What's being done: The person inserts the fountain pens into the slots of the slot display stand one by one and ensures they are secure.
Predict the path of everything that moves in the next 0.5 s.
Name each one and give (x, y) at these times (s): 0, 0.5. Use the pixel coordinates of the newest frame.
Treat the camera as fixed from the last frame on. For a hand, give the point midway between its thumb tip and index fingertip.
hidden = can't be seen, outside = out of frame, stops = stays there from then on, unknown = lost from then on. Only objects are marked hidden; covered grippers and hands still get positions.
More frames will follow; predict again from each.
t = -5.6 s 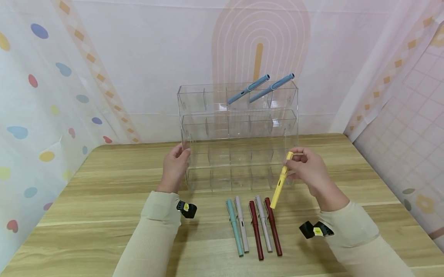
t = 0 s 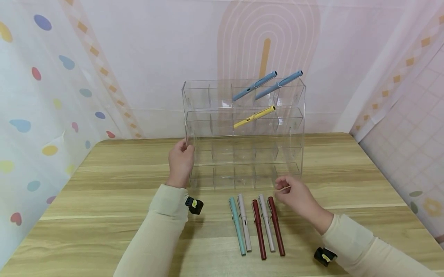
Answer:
right hand: (265, 188) (261, 197)

